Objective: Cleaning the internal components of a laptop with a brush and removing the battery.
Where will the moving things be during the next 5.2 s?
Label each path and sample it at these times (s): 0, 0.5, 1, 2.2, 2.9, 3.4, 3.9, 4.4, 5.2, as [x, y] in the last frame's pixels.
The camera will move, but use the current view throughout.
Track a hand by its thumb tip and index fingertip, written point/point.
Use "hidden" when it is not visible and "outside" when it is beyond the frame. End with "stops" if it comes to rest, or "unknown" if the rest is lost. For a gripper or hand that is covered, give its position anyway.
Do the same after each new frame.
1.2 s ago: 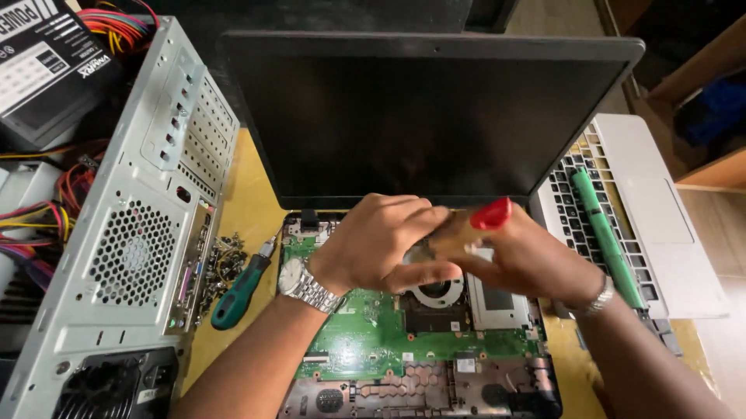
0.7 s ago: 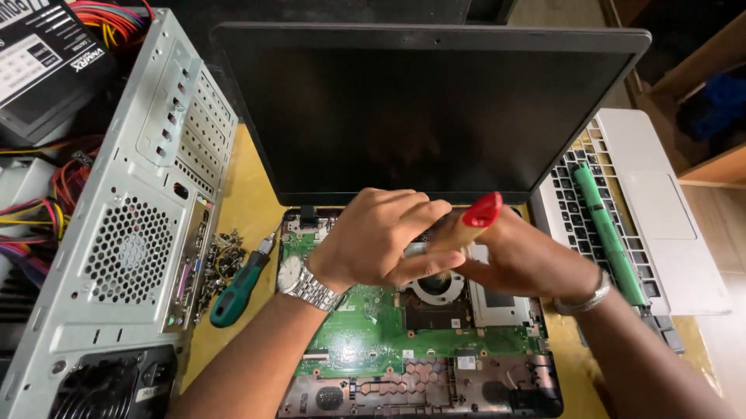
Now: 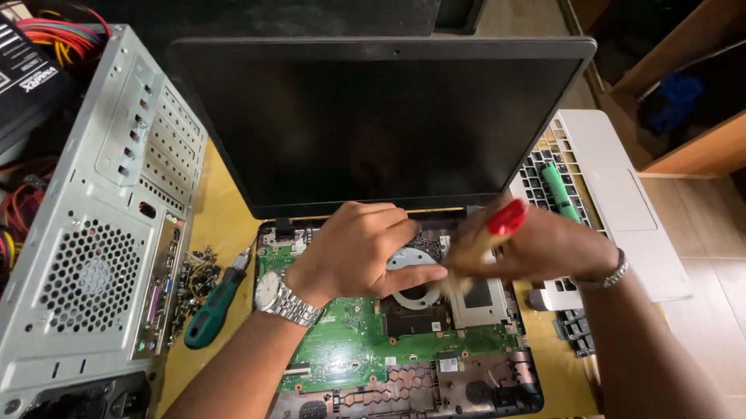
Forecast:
wooden brush with red tip: [476, 247] [484, 245] [445, 233] [428, 232] [418, 237] [418, 241] [435, 243] [433, 242] [425, 236]
left hand: [441, 277]/[401, 249] [437, 273]/[411, 242] [435, 270]/[413, 246] [439, 279]/[388, 247] [443, 292]/[410, 244] [442, 289]/[411, 240] [427, 270]/[397, 258] [434, 274]/[394, 263] [443, 278]/[398, 260]
right hand: [462, 285]/[453, 284] [465, 280]/[467, 283] [427, 258]/[427, 251] [417, 257]/[408, 253] [424, 271]/[407, 270] [412, 275]/[401, 270] [424, 283]/[417, 280] [418, 276]/[413, 274] [415, 271]/[407, 268]

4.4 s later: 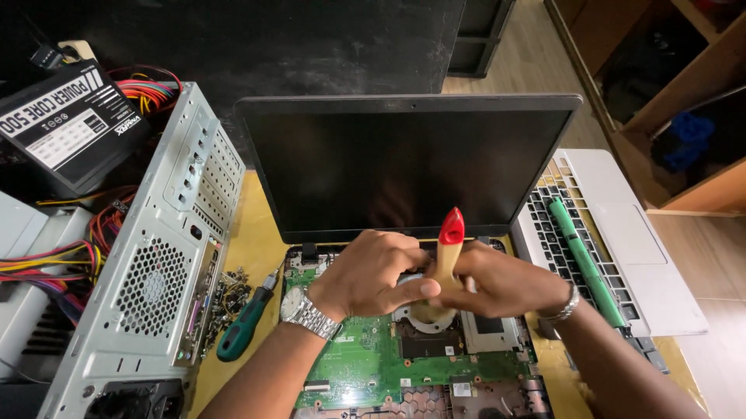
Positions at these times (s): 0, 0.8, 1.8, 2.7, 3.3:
wooden brush with red tip: [444, 268] [436, 262] [433, 267] [429, 264] [420, 274]
left hand: [444, 295]/[408, 287] [453, 300]/[412, 284] [457, 321]/[450, 244] [447, 305]/[415, 276] [448, 326]/[430, 271]
right hand: [430, 298]/[425, 297] [428, 294]/[420, 291] [427, 299]/[414, 287] [423, 295]/[415, 288] [419, 308]/[436, 310]

